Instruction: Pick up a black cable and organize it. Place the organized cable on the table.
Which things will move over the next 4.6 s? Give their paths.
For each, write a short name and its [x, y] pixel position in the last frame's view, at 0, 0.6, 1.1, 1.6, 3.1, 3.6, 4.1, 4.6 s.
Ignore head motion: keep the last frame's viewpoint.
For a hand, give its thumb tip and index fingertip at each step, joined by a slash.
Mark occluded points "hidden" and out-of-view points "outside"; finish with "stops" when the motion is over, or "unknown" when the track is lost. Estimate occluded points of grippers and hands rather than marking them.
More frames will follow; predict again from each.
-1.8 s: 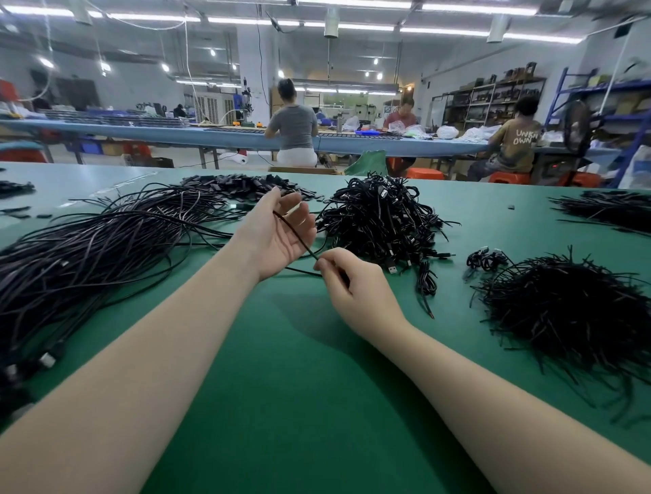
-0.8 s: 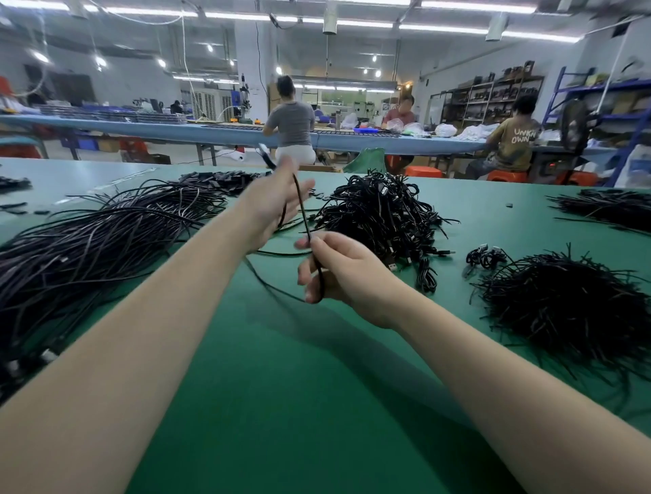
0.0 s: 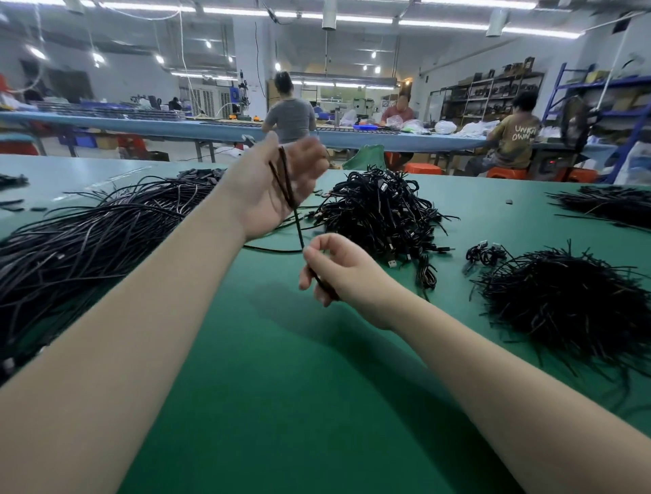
black USB cable: [291, 199] [311, 225] [314, 241] [323, 248] [338, 232] [357, 232] [348, 261] [329, 241]
left hand: [279, 135]/[321, 144] [317, 179]/[342, 210] [324, 178]/[325, 192] [346, 209]/[356, 237] [347, 210]/[362, 225] [345, 229]/[340, 226] [324, 277]/[324, 271] [328, 242]/[317, 267]
right hand: [304, 248]/[311, 255] [327, 224]/[334, 221] [335, 236]/[323, 242] [325, 255]/[324, 256] [334, 236]/[330, 252] [364, 248]/[368, 268] [358, 253]/[360, 254] [499, 259]/[501, 258]

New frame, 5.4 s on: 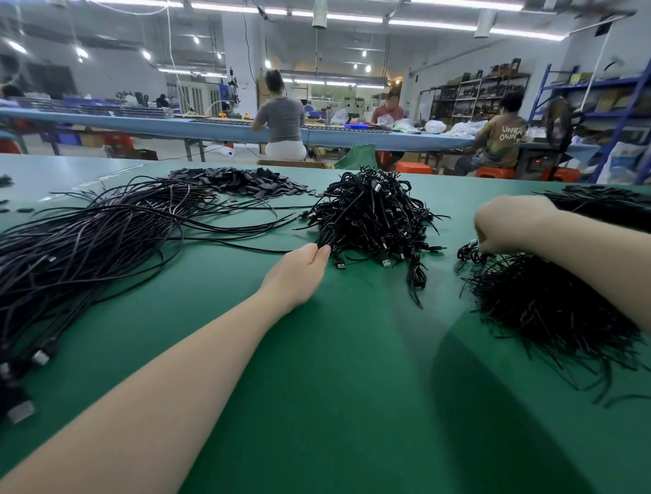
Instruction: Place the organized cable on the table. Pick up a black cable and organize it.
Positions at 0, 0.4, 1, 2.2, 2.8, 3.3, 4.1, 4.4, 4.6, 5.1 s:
black USB cable: [324, 240] [324, 242] [326, 246] [318, 234] [330, 238] [314, 255] [327, 232] [336, 240] [333, 235] [334, 245]
black twist tie: hidden [332, 230] [326, 232] [325, 243] [334, 244] [323, 251] [336, 234] stops
left hand: [325, 243]/[314, 267] [329, 246]/[320, 266] [335, 251]/[318, 269] [322, 236]/[325, 245] [329, 239]/[332, 250] [332, 247]/[323, 274] [331, 230]/[335, 229] [338, 248]/[348, 229] [335, 230]/[338, 229] [331, 264]/[342, 236]
right hand: [486, 240]/[493, 242] [333, 225]/[333, 229] [329, 225]/[325, 223] [325, 245]/[323, 255] [331, 246]/[331, 255] [334, 253]/[338, 254] [346, 234]/[348, 241] [351, 232]/[347, 233] [348, 233]/[345, 237] [347, 236]/[343, 234]

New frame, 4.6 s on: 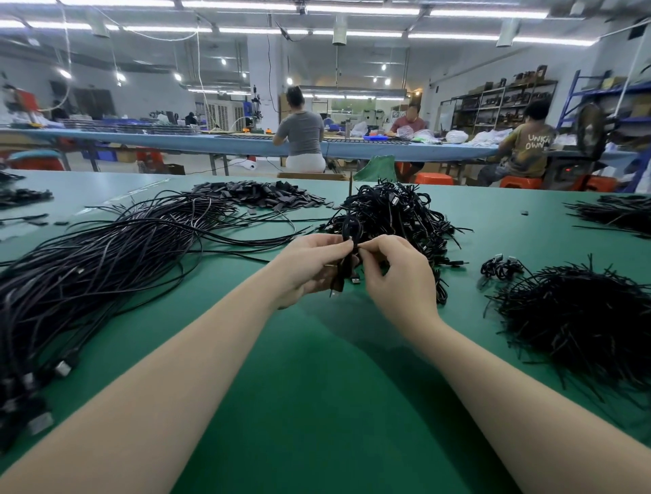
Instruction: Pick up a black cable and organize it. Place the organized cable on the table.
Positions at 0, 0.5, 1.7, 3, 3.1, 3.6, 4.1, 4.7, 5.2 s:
black USB cable: [349, 250] [350, 260] [340, 263] hidden hidden hidden hidden hidden hidden
left hand: [351, 245]/[355, 244] [347, 279]/[359, 251] [346, 250]/[348, 241] [290, 278]/[299, 272] [215, 264]/[224, 256] [59, 291]/[24, 263] [112, 289]/[74, 280] [45, 272]/[24, 265] [5, 233]/outside
right hand: [364, 248]/[361, 252] [363, 252]/[359, 249] [362, 249]/[357, 252] [336, 291]/[335, 282] [337, 290]/[336, 278] [336, 290]/[333, 288] stops

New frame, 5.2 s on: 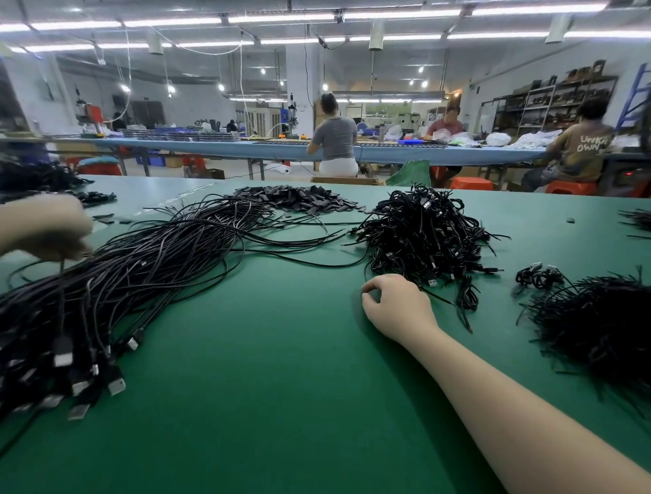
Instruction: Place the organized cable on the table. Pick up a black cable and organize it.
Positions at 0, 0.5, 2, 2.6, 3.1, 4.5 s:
black USB cable: [62, 273] [346, 90] [348, 250] [335, 238] [338, 219] [378, 242]
left hand: [88, 229]/[59, 232] [323, 70]/[320, 84] [380, 228]/[384, 273] [372, 218]/[380, 254] [342, 140]/[339, 153] [386, 207]/[394, 220]
right hand: [367, 289]/[362, 287] [378, 249]/[381, 232] [394, 202]/[401, 232] [401, 198]/[408, 231] [372, 241]/[395, 270] [388, 216]/[366, 238]

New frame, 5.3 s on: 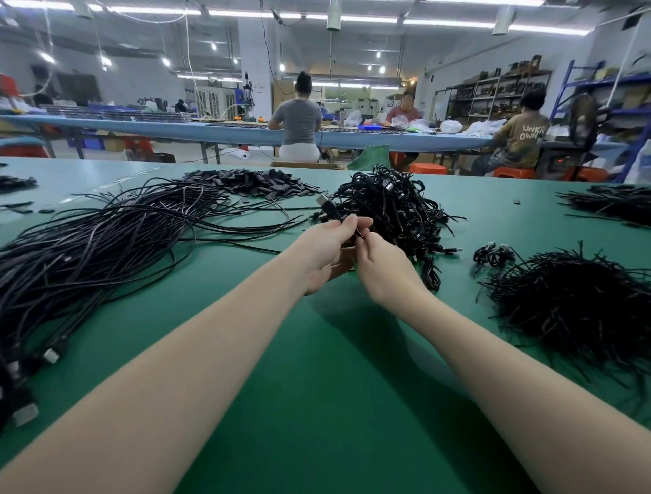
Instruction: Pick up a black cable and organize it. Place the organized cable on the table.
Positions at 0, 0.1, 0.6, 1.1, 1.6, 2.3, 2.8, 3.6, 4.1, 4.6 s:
black USB cable: [349, 229] [355, 236] [366, 243] [366, 262] [340, 242] [337, 236] [344, 243] [365, 241] [358, 249] [405, 284]
black twist tie: hidden hidden hidden hidden hidden [518, 239] [345, 236] [368, 223] [350, 243] [401, 266]
left hand: [356, 220]/[372, 228] [359, 223]/[374, 237] [337, 249]/[346, 211] [358, 258]/[355, 259] [338, 246]/[327, 264] [338, 243]/[331, 260] [349, 250]/[337, 264] [369, 255]/[359, 271] [364, 254]/[358, 267] [392, 278]/[379, 276]
right hand: [358, 234]/[356, 250] [362, 239]/[364, 256] [375, 255]/[382, 270] [378, 254]/[380, 260] [507, 261]/[505, 255] [492, 206]/[478, 217] [350, 231]/[346, 231] [371, 210]/[374, 210] [354, 233]/[355, 233] [401, 256]/[415, 225]

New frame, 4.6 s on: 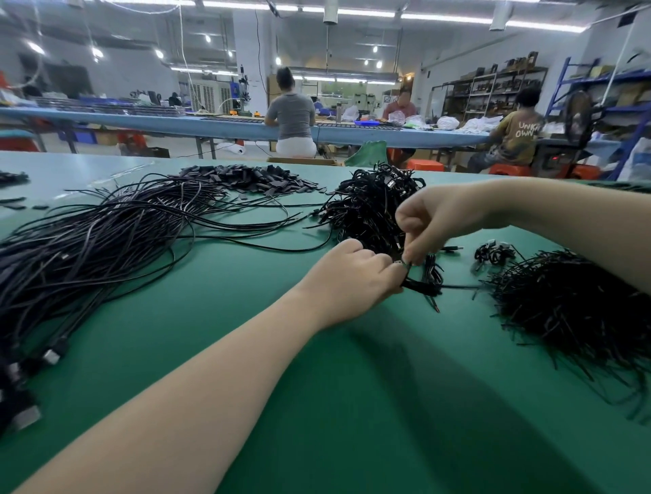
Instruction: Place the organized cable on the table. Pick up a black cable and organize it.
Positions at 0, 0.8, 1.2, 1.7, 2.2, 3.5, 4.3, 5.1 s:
black USB cable: [409, 283] [349, 235] [351, 241] [350, 248] [319, 252] [341, 229] [352, 234] [343, 253]
black twist tie: [406, 265] [352, 247] [351, 247] [350, 255] [336, 252] [351, 230] [361, 225] [344, 238]
left hand: [396, 277]/[383, 275] [341, 230]/[348, 239] [347, 234]/[352, 245] [344, 238]/[347, 248] [341, 253]/[316, 262] [349, 234]/[350, 235] [355, 241]/[362, 223] [325, 236]/[328, 240]
right hand: [405, 255]/[420, 224] [352, 234]/[344, 246] [350, 245]/[347, 253] [350, 250]/[351, 254] [346, 260]/[351, 262] [357, 234]/[351, 233] [370, 227]/[362, 216] [351, 245]/[351, 244]

